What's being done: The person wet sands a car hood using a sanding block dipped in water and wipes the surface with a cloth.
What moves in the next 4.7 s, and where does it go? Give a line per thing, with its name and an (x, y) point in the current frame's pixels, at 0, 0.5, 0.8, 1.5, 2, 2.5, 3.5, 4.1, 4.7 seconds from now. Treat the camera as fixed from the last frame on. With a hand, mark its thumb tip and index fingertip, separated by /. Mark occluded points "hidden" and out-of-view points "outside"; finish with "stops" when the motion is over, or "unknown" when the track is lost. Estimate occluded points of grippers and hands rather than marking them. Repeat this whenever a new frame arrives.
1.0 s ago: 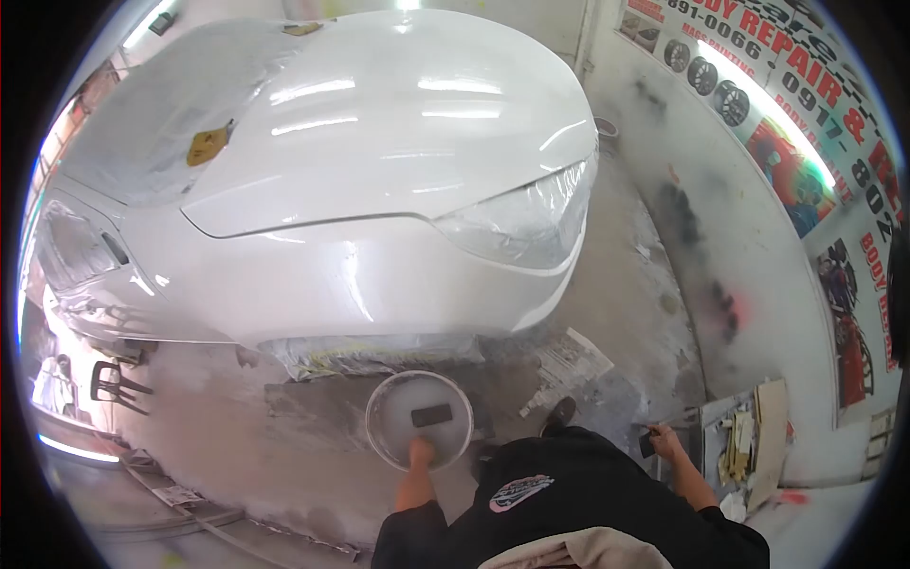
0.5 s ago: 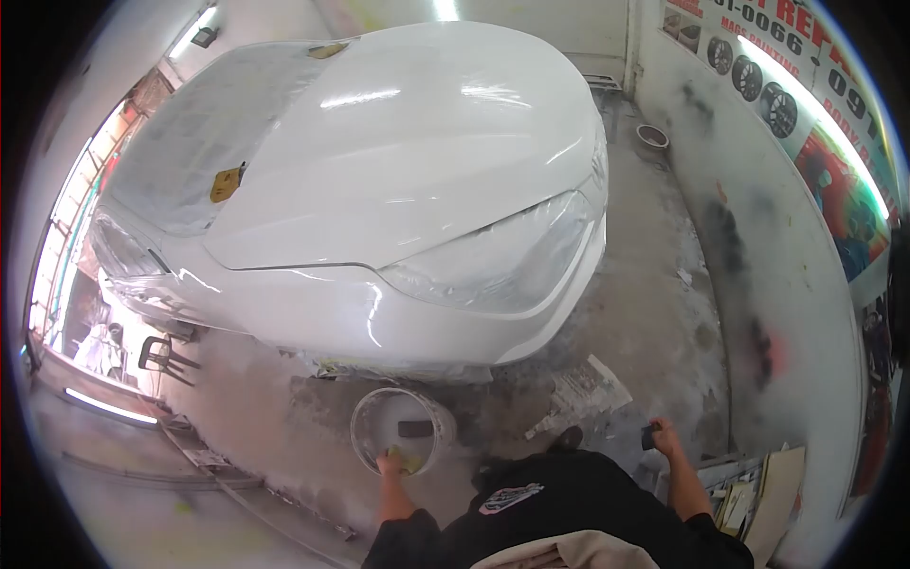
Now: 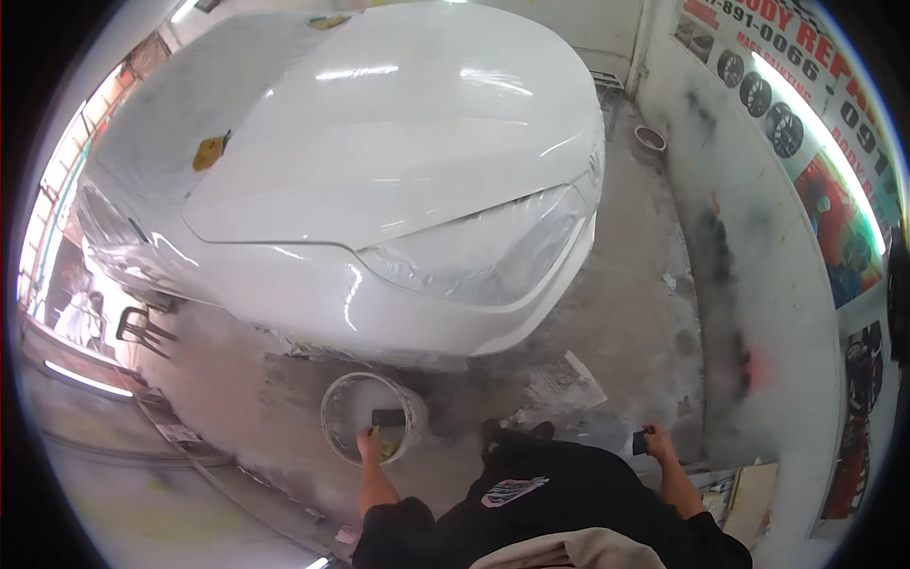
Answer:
yellow-green cloth: (380, 444) (405, 448) (404, 444) (374, 443) (352, 362) (413, 50) (492, 4) (443, 6) (436, 12)
dark sanding block with sandpaper: (641, 442) (651, 433) (638, 420) (654, 399) (704, 311) (699, 227) (652, 90) (600, 51) (486, 14)
left hand: (376, 429)/(373, 426) (403, 441)/(401, 437) (404, 430)/(397, 428) (377, 430)/(377, 430) (338, 335)/(342, 342) (418, 44)/(405, 45) (494, 1)/(487, 0) (444, 4)/(436, 2) (441, 14)/(433, 11)
right hand: (647, 437)/(644, 425) (659, 426)/(658, 411) (644, 418)/(639, 405) (658, 392)/(658, 385) (704, 306)/(698, 304) (703, 221)/(699, 222) (653, 83)/(652, 88) (598, 46)/(596, 49) (486, 11)/(483, 14)

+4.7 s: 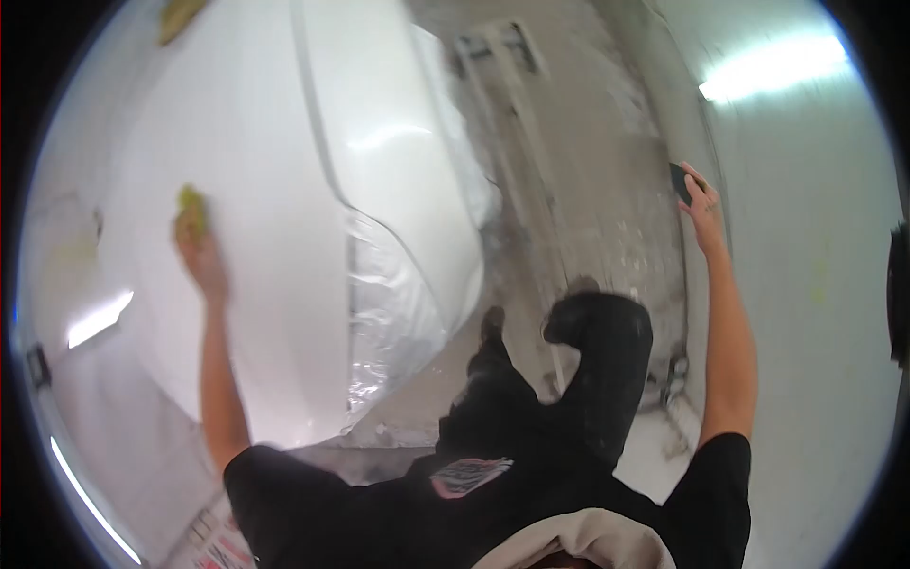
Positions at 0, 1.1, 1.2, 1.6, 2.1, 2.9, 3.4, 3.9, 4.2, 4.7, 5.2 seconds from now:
yellow-green cloth: (192, 212) (183, 220) (184, 219) (179, 217) (182, 222) (185, 220) (182, 223) (143, 164) (125, 107) (128, 116) (147, 115)
dark sanding block with sandpaper: (681, 182) (198, 43) (204, 44) (143, 102) (122, 151) (138, 126) (139, 155) (149, 124) (140, 161) (131, 232) (168, 205)
left hand: (202, 224)/(190, 201) (199, 229)/(172, 208) (197, 229)/(170, 209) (192, 216)/(162, 213) (191, 216)/(162, 218) (189, 215)/(162, 221) (189, 222)/(161, 227) (142, 162)/(139, 166) (113, 137)/(114, 157) (129, 217)/(139, 220) (176, 182)/(162, 199)
right hand: (692, 180)/(686, 168) (200, 72)/(191, 60) (208, 72)/(197, 60) (152, 119)/(142, 114) (131, 160)/(122, 160) (148, 133)/(135, 140) (153, 167)/(140, 173) (163, 132)/(146, 141) (138, 127)/(147, 130) (132, 131)/(122, 131) (160, 110)/(139, 125)

